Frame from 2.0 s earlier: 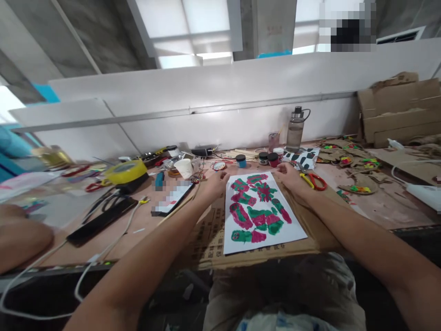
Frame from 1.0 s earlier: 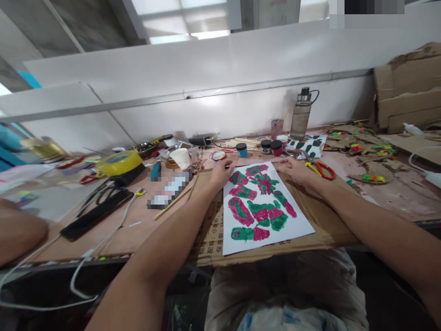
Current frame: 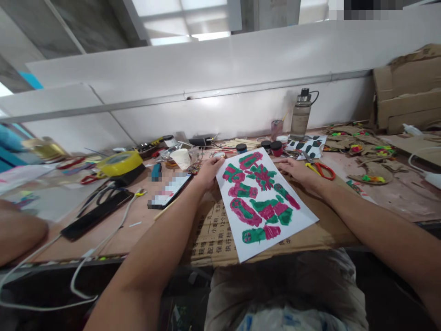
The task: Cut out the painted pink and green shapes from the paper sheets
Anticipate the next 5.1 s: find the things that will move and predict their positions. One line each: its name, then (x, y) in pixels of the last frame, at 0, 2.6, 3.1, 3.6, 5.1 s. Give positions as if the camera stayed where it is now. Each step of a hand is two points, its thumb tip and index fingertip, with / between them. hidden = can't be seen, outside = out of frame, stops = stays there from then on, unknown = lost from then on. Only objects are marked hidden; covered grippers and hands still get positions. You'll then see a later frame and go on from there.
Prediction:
white paper sheet with pink and green shapes: (259, 198) (254, 184) (256, 182) (258, 178) (243, 161)
left hand: (228, 158)/(223, 163) (206, 168)/(199, 169) unknown
right hand: (276, 166)/(273, 166) (278, 167)/(271, 166) (283, 166)/(279, 166) (288, 159)/(286, 158) (309, 171)/(312, 169)

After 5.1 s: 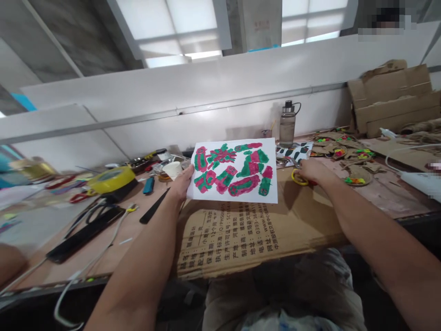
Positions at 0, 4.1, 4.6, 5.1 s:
white paper sheet with pink and green shapes: (233, 171) (237, 164) stops
left hand: (195, 167)/(202, 165) (202, 159)/(214, 154) (208, 160)/(218, 156) (206, 160)/(216, 155)

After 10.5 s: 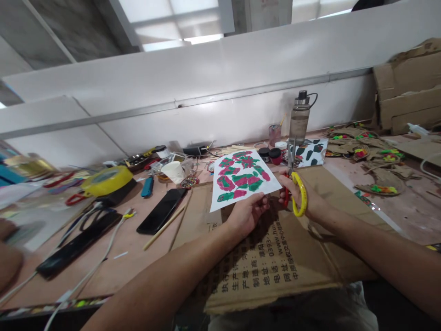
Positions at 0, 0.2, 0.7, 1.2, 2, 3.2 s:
scissors with yellow and red handles: hidden (293, 182) (299, 195) (307, 212) (300, 209) (292, 207)

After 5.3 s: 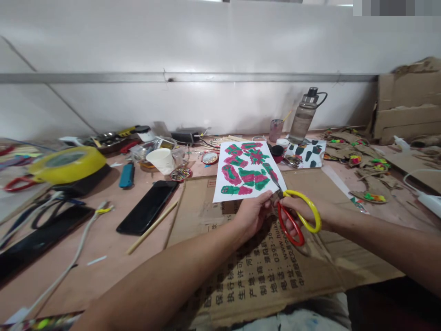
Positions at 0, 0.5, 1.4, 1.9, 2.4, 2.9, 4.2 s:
white paper sheet with pink and green shapes: (247, 169) (250, 169) (249, 169) (251, 168) (257, 169) stops
scissors with yellow and red handles: (290, 206) (291, 203) (292, 201) (293, 200) (297, 198) (298, 200) hidden
left hand: (278, 190)/(266, 199) (279, 194)/(268, 197) (278, 194)/(265, 199) (276, 196)/(264, 199) (272, 199)/(260, 200) stops
right hand: (273, 203)/(283, 220) (273, 192)/(285, 212) (275, 198)/(290, 212) (279, 197)/(293, 211) stops

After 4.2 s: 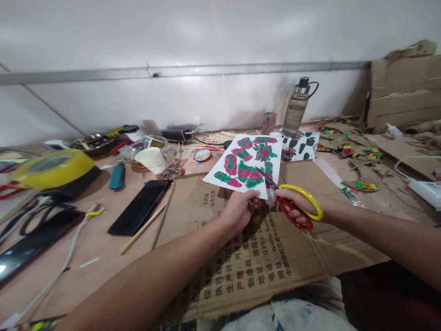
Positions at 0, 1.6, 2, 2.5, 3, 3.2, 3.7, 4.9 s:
white paper sheet with pink and green shapes: (247, 164) (244, 164) (244, 164) (244, 165) (253, 165) stops
scissors with yellow and red handles: hidden hidden (287, 198) (286, 199) (292, 198) (294, 199) stops
left hand: (262, 193)/(254, 190) (265, 199)/(259, 192) (266, 198)/(259, 193) (268, 196)/(262, 190) (247, 176)/(253, 186) (252, 178)/(255, 190) (254, 181)/(259, 194) (247, 182)/(262, 192)

